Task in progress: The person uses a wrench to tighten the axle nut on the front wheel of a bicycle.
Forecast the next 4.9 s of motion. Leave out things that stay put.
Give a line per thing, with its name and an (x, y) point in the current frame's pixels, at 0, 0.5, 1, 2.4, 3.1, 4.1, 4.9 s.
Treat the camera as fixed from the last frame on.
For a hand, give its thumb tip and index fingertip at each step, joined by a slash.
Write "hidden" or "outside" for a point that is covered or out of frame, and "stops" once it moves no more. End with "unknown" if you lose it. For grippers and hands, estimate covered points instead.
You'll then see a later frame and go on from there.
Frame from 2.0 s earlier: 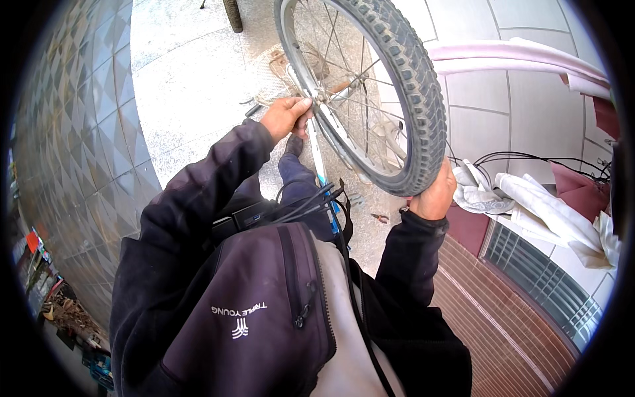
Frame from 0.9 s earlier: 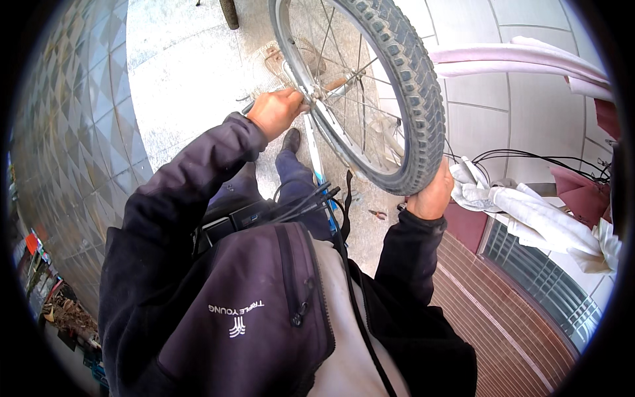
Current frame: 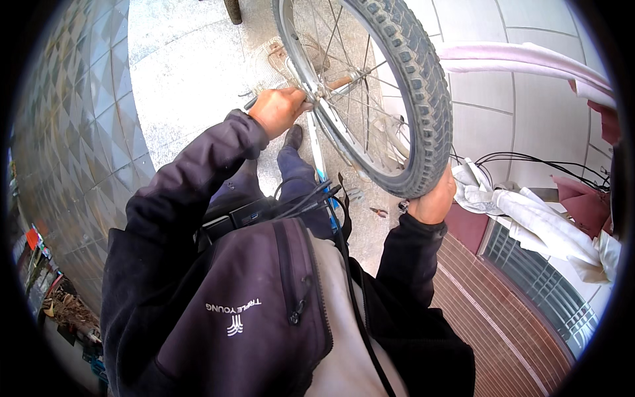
bicycle front wheel with white fork: (352, 80) (352, 80) (352, 79) (351, 80) (357, 80) (342, 82) (340, 74)
metal axle nut: (309, 98) (311, 99) (312, 99) (311, 102) (312, 104) (302, 86) (303, 73)
left hand: (309, 107)/(299, 101) (309, 100)/(305, 114) (310, 97)/(308, 115) (309, 106)/(299, 101) (307, 104)/(315, 115) (292, 91)/(298, 84) (295, 89)/(293, 88)
right hand: (442, 157)/(428, 150) (444, 160)/(430, 151) (445, 159)/(430, 150) (446, 158)/(432, 151) (446, 162)/(432, 150) (431, 191)/(425, 182) (272, 201)/(275, 201)

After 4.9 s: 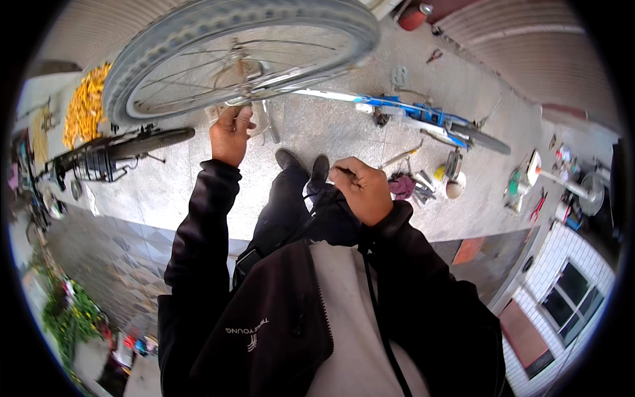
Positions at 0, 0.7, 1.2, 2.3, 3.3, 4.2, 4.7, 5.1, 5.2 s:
bicycle front wheel with white fork: (238, 66) (199, 62) (202, 55) (230, 51) (236, 49) (199, 51) (173, 47) (176, 49) (171, 58)
metal axle nut: (230, 100) (220, 97) (219, 92) hidden hidden hidden hidden hidden hidden
left hand: (241, 111)/(244, 111) (219, 97)/(227, 103) (221, 94)/(227, 101) (240, 89)/(248, 98) (249, 89)/(252, 102) (273, 120)/(265, 110) (247, 76)/(237, 91) (244, 73)/(246, 77) (230, 70)/(237, 75)
right hand: (332, 174)/(336, 170) (380, 233)/(376, 234) (372, 224)/(368, 226) (364, 226)/(357, 226) (353, 239)/(348, 240) (342, 225)/(344, 225) (337, 204)/(340, 206) (356, 187)/(358, 189) (359, 180)/(364, 181)

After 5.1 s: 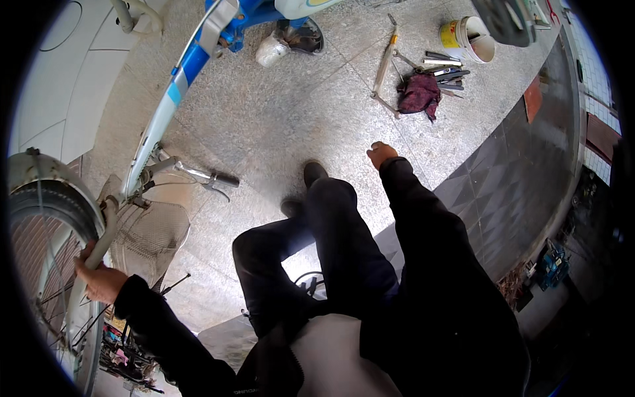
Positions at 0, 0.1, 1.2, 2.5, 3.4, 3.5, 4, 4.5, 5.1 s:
rusty open-ended wrench: (385, 105) (385, 105) (365, 119) hidden hidden hidden hidden hidden (79, 312)
bicycle front wheel with white fork: (50, 308) (58, 306) (48, 272) hidden hidden hidden hidden hidden hidden
metal axle nut: hidden hidden hidden (43, 313) hidden hidden hidden hidden (70, 350)
left hand: (74, 262)/(87, 246) (72, 269)/(83, 255) (66, 250)/(75, 247) (70, 233)/(72, 228) (69, 237)/(72, 234) (68, 231)/(71, 231) (68, 233)/(72, 234) (68, 232)/(72, 233) (103, 223)/(85, 222)
right hand: (366, 151)/(372, 147) (364, 136)/(371, 129) (361, 116)/(362, 109) unknown

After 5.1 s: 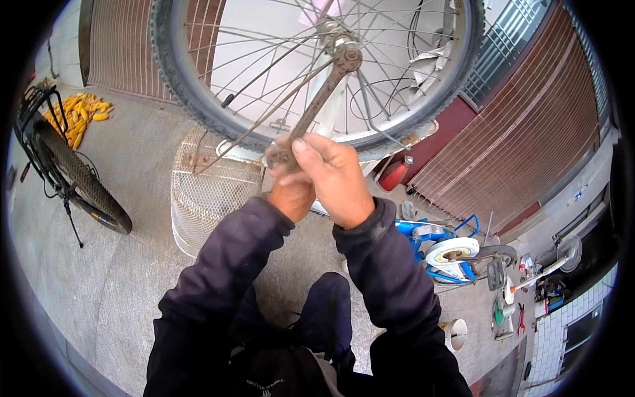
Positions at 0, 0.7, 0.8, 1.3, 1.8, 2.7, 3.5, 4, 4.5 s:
rusty open-ended wrench: (316, 105) (291, 96) (304, 109) (405, 108) (415, 72) (406, 50) (332, 112) (271, 82) (317, 123)
left hand: (322, 176)/(325, 156) (318, 165)/(318, 143) (320, 165)/(320, 142) (319, 167)/(312, 142) (318, 168)/(312, 144) (318, 168)/(312, 143) (317, 168)/(317, 155) (301, 151)/(307, 149) (319, 171)/(318, 150)
right hand: (300, 140)/(280, 145) (259, 114)/(241, 113) (268, 119)/(252, 115) (406, 144)/(400, 129) (448, 92)/(446, 77) (435, 58)/(443, 53) (291, 149)/(291, 166) (247, 87)/(206, 111) (306, 165)/(294, 170)

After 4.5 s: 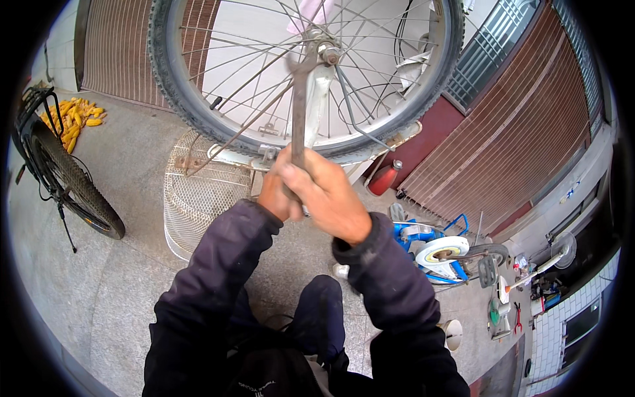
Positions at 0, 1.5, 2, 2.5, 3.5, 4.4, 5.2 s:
rusty open-ended wrench: (299, 124) (387, 49) (385, 46) (390, 62) (311, 112) (251, 87) (410, 85)
metal axle nut: (331, 57) (331, 57) (335, 54) (345, 54) (334, 59) (330, 56) (330, 56)
left hand: (304, 172)/(303, 152) (303, 170)/(296, 145) (303, 169)/(296, 144) (306, 169)/(297, 143) (287, 193)/(289, 171) (285, 190)/(279, 180) (309, 159)/(298, 139)
right hand: (289, 164)/(278, 169) (427, 39)/(426, 43) (422, 39)/(421, 43) (418, 63)/(416, 77) (286, 140)/(283, 161) (194, 105)/(174, 124) (449, 105)/(443, 102)

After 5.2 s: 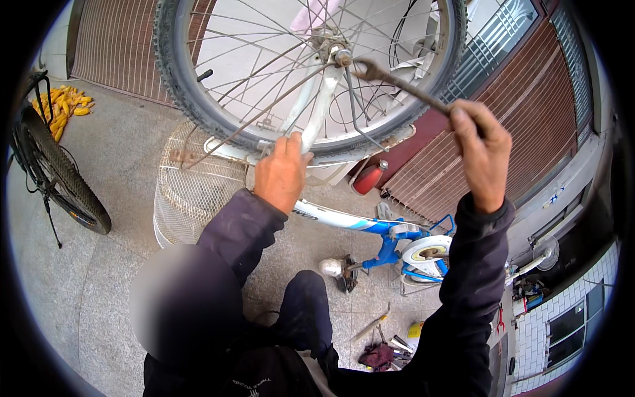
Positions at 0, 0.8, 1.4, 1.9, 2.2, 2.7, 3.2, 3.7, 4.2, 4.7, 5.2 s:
rusty open-ended wrench: (417, 92) (396, 48) (386, 86) (315, 109) (283, 91) (301, 104) (402, 95) (401, 88) (398, 58) (406, 57) (419, 57)
left hand: (308, 157)/(299, 136) (308, 158)/(299, 137) (308, 158)/(298, 136) (300, 164)/(297, 143) (301, 168)/(294, 145) (293, 160)/(282, 141) (303, 159)/(296, 139) stops
right hand: (452, 114)/(446, 111) (433, 38)/(426, 34) (410, 103)/(409, 114) (287, 142)/(289, 161) (242, 106)/(227, 131) (255, 106)/(222, 118) (412, 140)/(402, 139) (429, 111)/(426, 111) (432, 61)/(434, 55) (438, 64)/(439, 57) (450, 64)/(453, 60)

